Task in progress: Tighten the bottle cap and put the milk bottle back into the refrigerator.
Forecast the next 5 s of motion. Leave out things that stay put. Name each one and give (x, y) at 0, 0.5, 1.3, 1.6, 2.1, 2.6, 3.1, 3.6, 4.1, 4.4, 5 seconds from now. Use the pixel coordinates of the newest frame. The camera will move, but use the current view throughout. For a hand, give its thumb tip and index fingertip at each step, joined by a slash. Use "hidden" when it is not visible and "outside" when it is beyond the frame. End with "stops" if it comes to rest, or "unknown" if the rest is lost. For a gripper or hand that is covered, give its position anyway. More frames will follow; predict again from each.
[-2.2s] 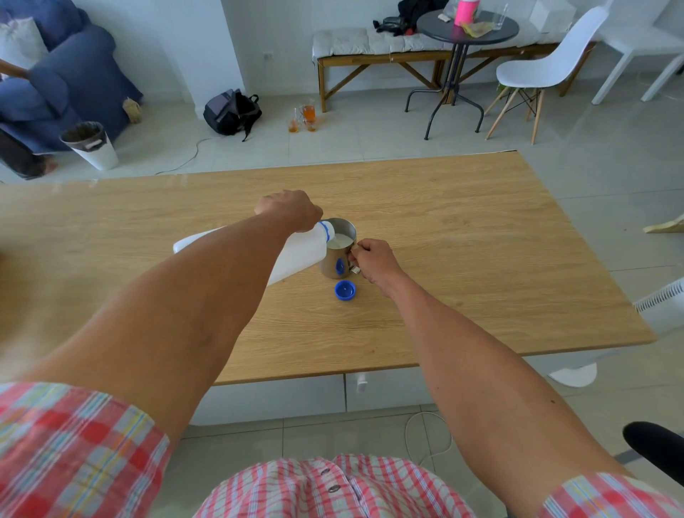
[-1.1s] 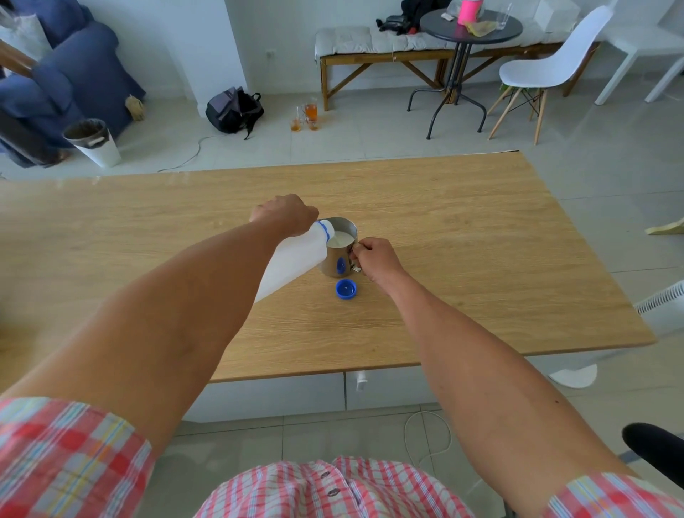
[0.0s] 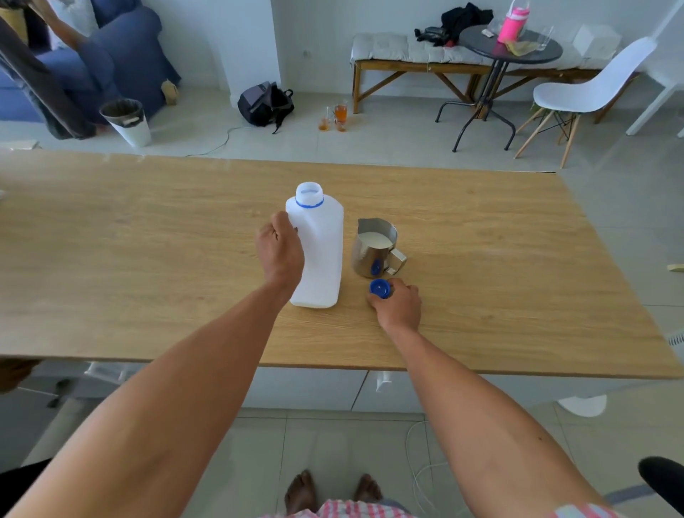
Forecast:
white plastic milk bottle: (316, 250) (316, 254) (315, 255) (315, 256) (316, 256) (317, 257) (315, 258) (317, 256) (306, 254) (277, 265) (11, 514)
blue bottle cap: (381, 288) (373, 278) (312, 199) (307, 203) (304, 203) (304, 201) (302, 199) (311, 202) (299, 196) (255, 206) outside
left hand: (283, 222)/(285, 243) (280, 228)/(287, 252) (279, 234)/(283, 250) (280, 234)/(283, 250) (278, 235)/(285, 250) (276, 235)/(290, 253) (275, 236)/(285, 252) (282, 235)/(286, 249) (266, 240)/(263, 256) (234, 259)/(239, 277) outside
right hand: (367, 294)/(384, 286) (364, 288)/(367, 278) (317, 216)/(306, 192) (326, 214)/(295, 199) (289, 192)/(330, 204) (289, 196)/(330, 201) (286, 190)/(325, 205) (354, 245)/(347, 264) (327, 255)/(309, 265) (301, 261)/(284, 276) (72, 446)/(68, 478)

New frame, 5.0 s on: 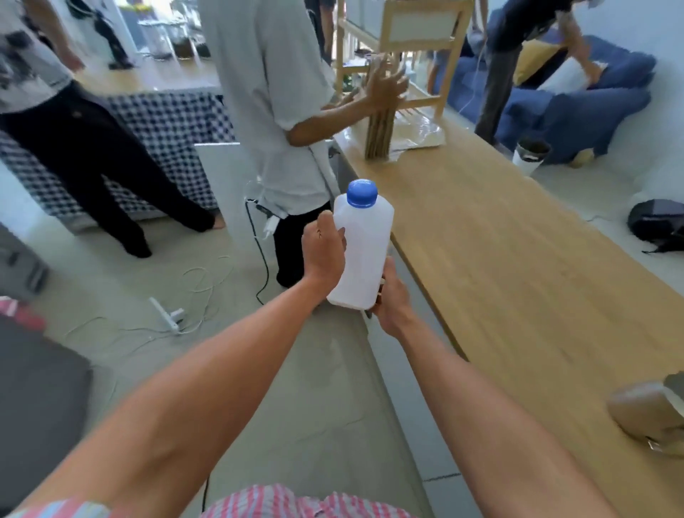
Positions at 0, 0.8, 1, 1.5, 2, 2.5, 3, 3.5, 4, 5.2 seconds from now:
white plastic milk bottle: (360, 249) outside outside outside outside outside outside outside outside outside
blue bottle cap: (361, 192) outside outside outside outside outside outside outside outside outside
left hand: (331, 220)/(337, 240) outside outside outside outside outside outside outside outside outside
right hand: (383, 255)/(361, 266) outside outside outside outside outside outside outside outside outside

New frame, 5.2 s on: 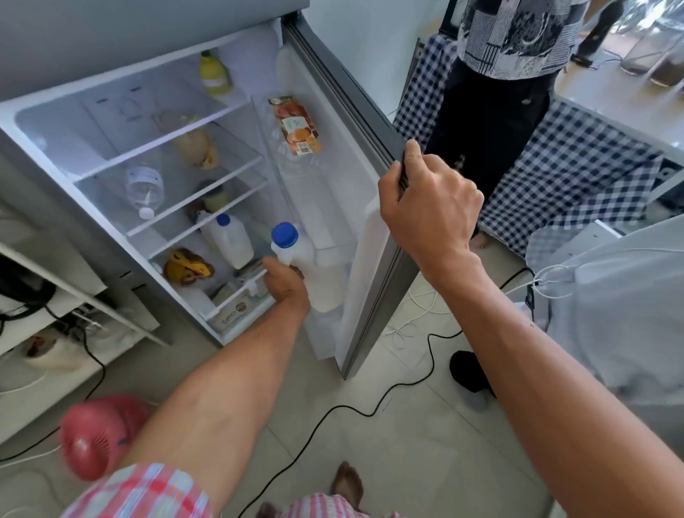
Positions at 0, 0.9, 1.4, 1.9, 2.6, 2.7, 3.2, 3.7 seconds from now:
white plastic milk bottle: (308, 272) (291, 294) (291, 294) hidden hidden hidden hidden hidden
blue bottle cap: (284, 234) (327, 236) (327, 236) hidden hidden hidden hidden hidden
gray lower refrigerator door: (353, 219) (351, 231) (312, 259) (257, 253) (259, 220) (257, 219) (240, 207) (231, 205)
left hand: (274, 259)/(290, 264) (274, 231)/(287, 234) (241, 203)/(267, 220) (142, 188)/(173, 211) (136, 188)/(77, 156) (146, 191)/(81, 158) (110, 160)/(40, 128) (98, 157)/(34, 121)
right hand: (404, 162)/(414, 144) (397, 162)/(408, 153) (322, 170)/(344, 175) (253, 151)/(265, 119) (196, 151)/(199, 110) (190, 152)/(190, 106) (163, 146)/(149, 89) (159, 154)/(143, 85)

